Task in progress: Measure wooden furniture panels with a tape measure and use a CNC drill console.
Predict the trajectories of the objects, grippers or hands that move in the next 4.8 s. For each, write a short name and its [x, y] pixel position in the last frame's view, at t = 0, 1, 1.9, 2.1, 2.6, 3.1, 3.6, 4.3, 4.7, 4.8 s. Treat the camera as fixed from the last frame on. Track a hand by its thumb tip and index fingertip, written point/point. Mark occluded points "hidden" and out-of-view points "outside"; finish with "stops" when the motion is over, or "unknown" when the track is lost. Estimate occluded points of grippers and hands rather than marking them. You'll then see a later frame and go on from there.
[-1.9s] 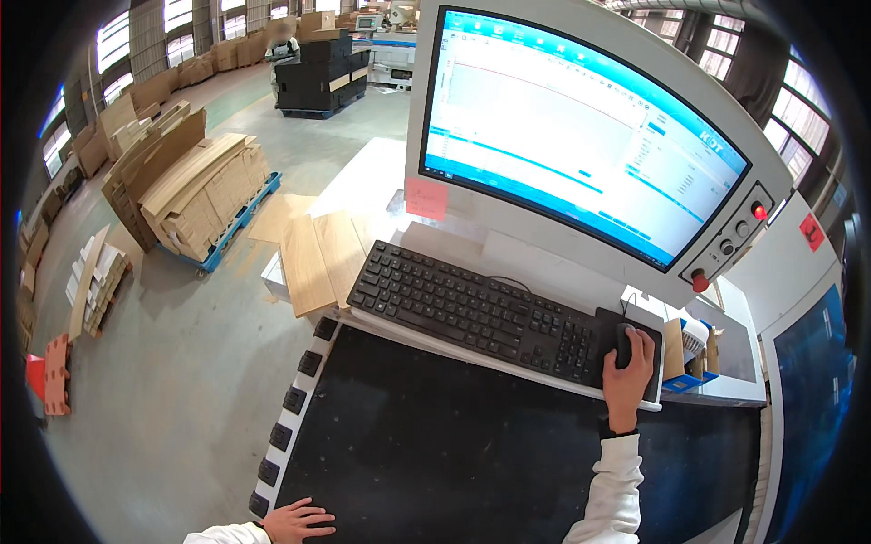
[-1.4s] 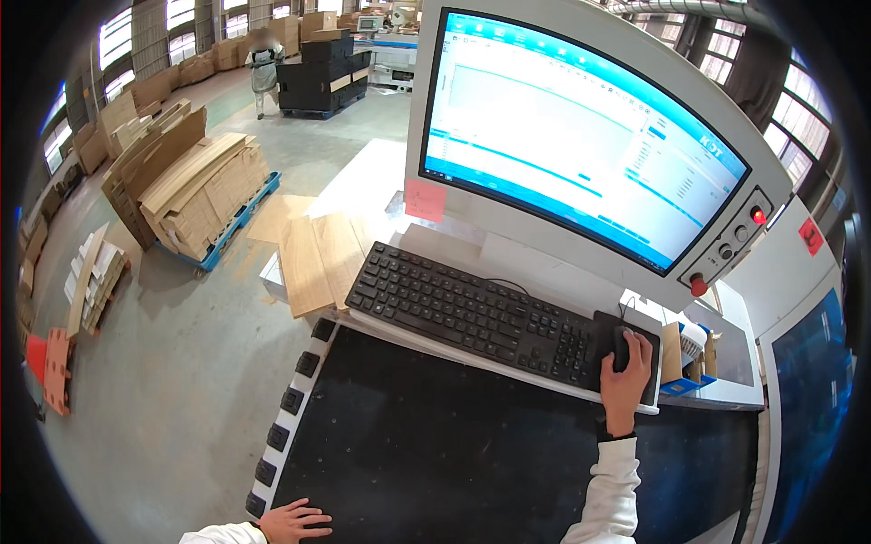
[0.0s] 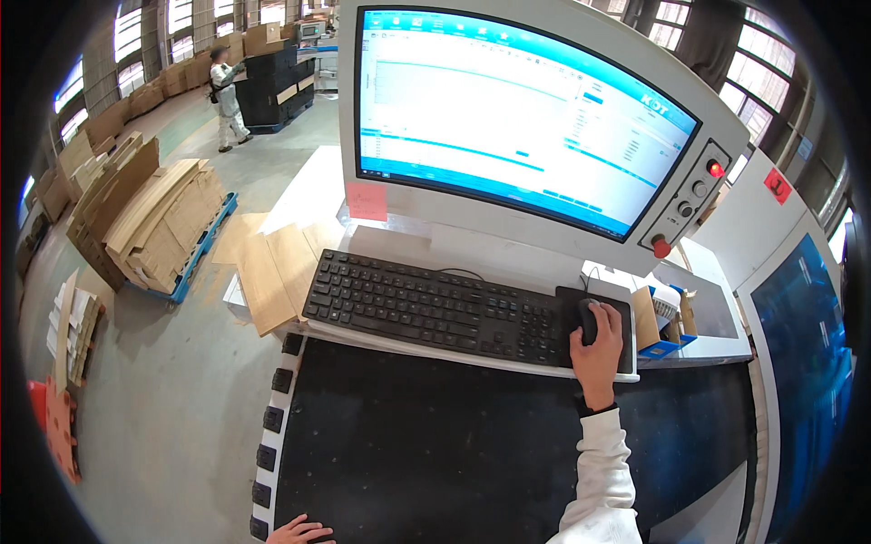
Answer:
left hand: outside/[332, 541] outside/[339, 542] outside/[334, 541] outside/[334, 543] outside/[335, 531] [405, 531]/[426, 536] outside unknown
right hand: [581, 329]/[592, 305] [584, 330]/[595, 304] [585, 331]/[596, 306] [584, 330]/[595, 307] [588, 326]/[609, 306] outside unknown

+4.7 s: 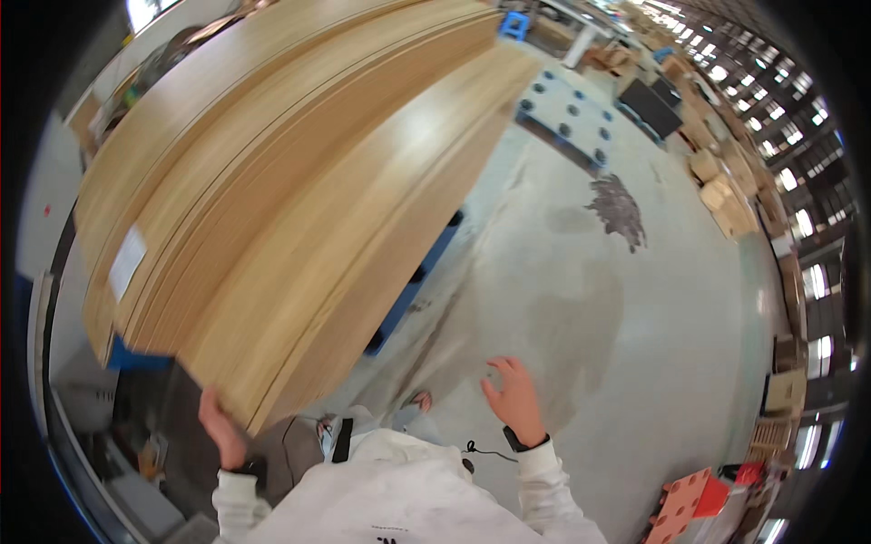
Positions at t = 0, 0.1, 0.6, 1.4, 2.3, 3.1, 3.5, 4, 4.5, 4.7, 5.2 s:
left hand: [210, 389]/[220, 384] [202, 390]/[212, 383] [197, 395]/[195, 405] [501, 282]/[487, 286] [533, 270]/[527, 272] [540, 268]/[529, 269] [545, 254]/[545, 259] [544, 252]/[535, 257] [551, 263]/[547, 264] [546, 264]/[538, 265] [541, 274]/[534, 268]
right hand: [489, 384]/[495, 364] [506, 343]/[512, 322] [552, 202]/[553, 190] [533, 60]/[528, 57] [526, 60]/[517, 59] [538, 68]/[527, 65] stops

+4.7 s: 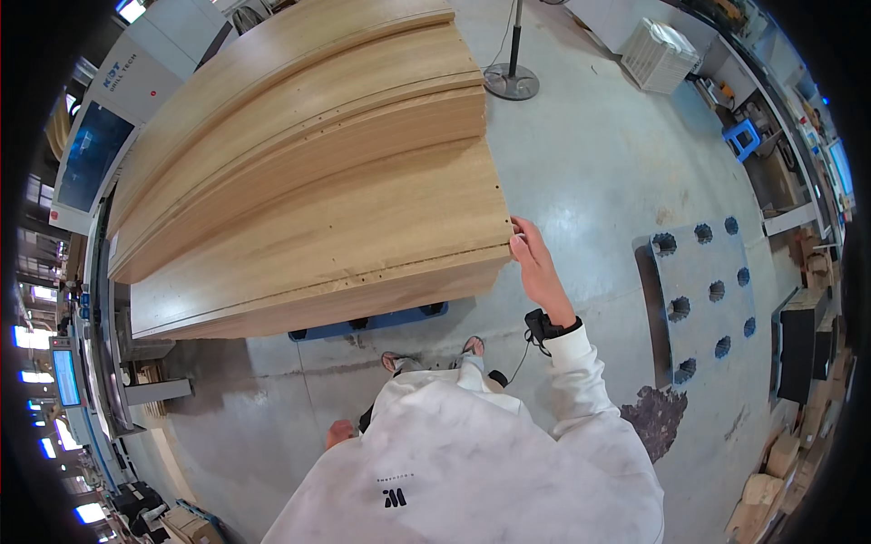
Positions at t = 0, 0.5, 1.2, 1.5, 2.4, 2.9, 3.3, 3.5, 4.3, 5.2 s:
left hand: [356, 428]/[352, 421] [354, 428]/[353, 419] [360, 425]/[358, 421] [365, 428]/[363, 423] [358, 425]/[355, 420] [358, 424]/[356, 419] [363, 425]/[362, 415] [353, 424]/[352, 416] [185, 405]/[180, 398] [159, 375]/[158, 368]
right hand: [512, 234]/[505, 217] [515, 236]/[507, 219] [523, 233]/[515, 217] [528, 233]/[520, 216] [523, 234]/[512, 218] [522, 237]/[512, 220] [535, 232]/[531, 215] [547, 223]/[547, 208] [213, 359]/[217, 351] [140, 345]/[137, 342]

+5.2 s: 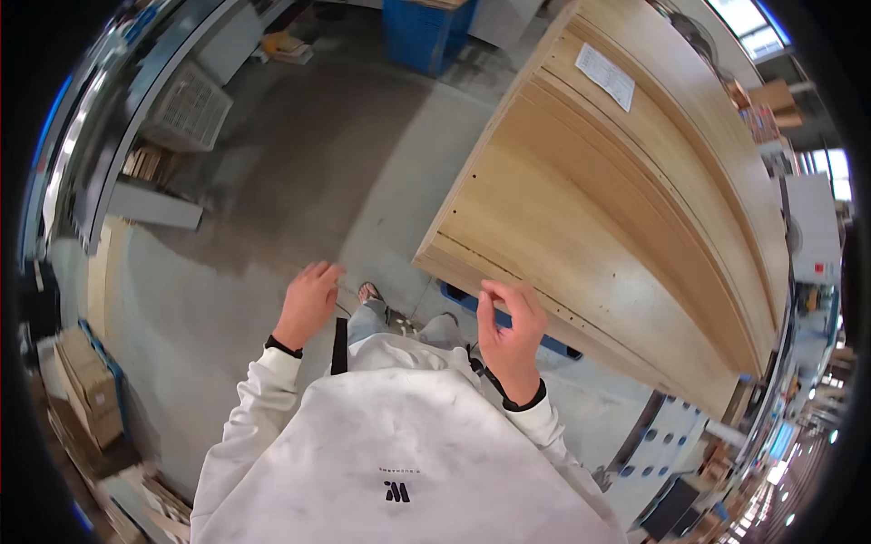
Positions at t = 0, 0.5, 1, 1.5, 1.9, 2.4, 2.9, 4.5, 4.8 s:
black tape measure: hidden hidden hidden hidden hidden hidden hidden [472, 366] [541, 393]
left hand: [339, 292]/[344, 278] [297, 320]/[298, 315] [317, 289]/[317, 282] [314, 307]/[314, 302] [317, 300]/[317, 294] [314, 303]/[314, 298] [337, 302]/[340, 296] [329, 293]/[330, 289] [321, 248]/[324, 242]
right hand: [486, 296]/[488, 288] [544, 274]/[558, 266] [541, 268]/[557, 259] [539, 273]/[555, 264] [540, 272]/[556, 265] [539, 271]/[555, 264] [536, 270]/[553, 262] [458, 365]/[463, 360] [521, 397]/[528, 376]

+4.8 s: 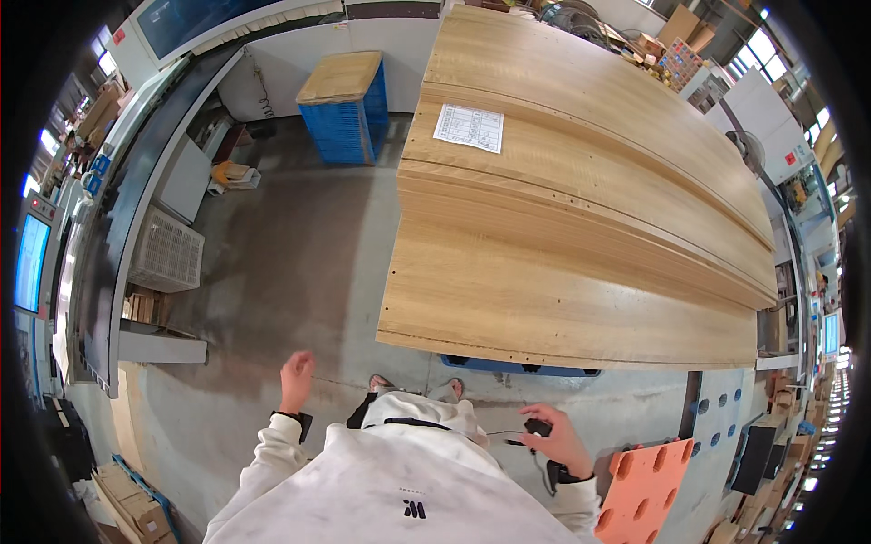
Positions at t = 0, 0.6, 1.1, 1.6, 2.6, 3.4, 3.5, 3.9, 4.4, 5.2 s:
black tape measure: [538, 427] [419, 385] [485, 297] [487, 289] [488, 286] [499, 292] [499, 292] [490, 286] stops
left hand: [311, 362]/[312, 356] [400, 382]/[398, 375] [388, 295]/[388, 279] stops
right hand: [519, 437]/[521, 416] [396, 397]/[395, 333] [468, 298]/[480, 302] [471, 294]/[490, 295] [471, 296]/[499, 291] stops

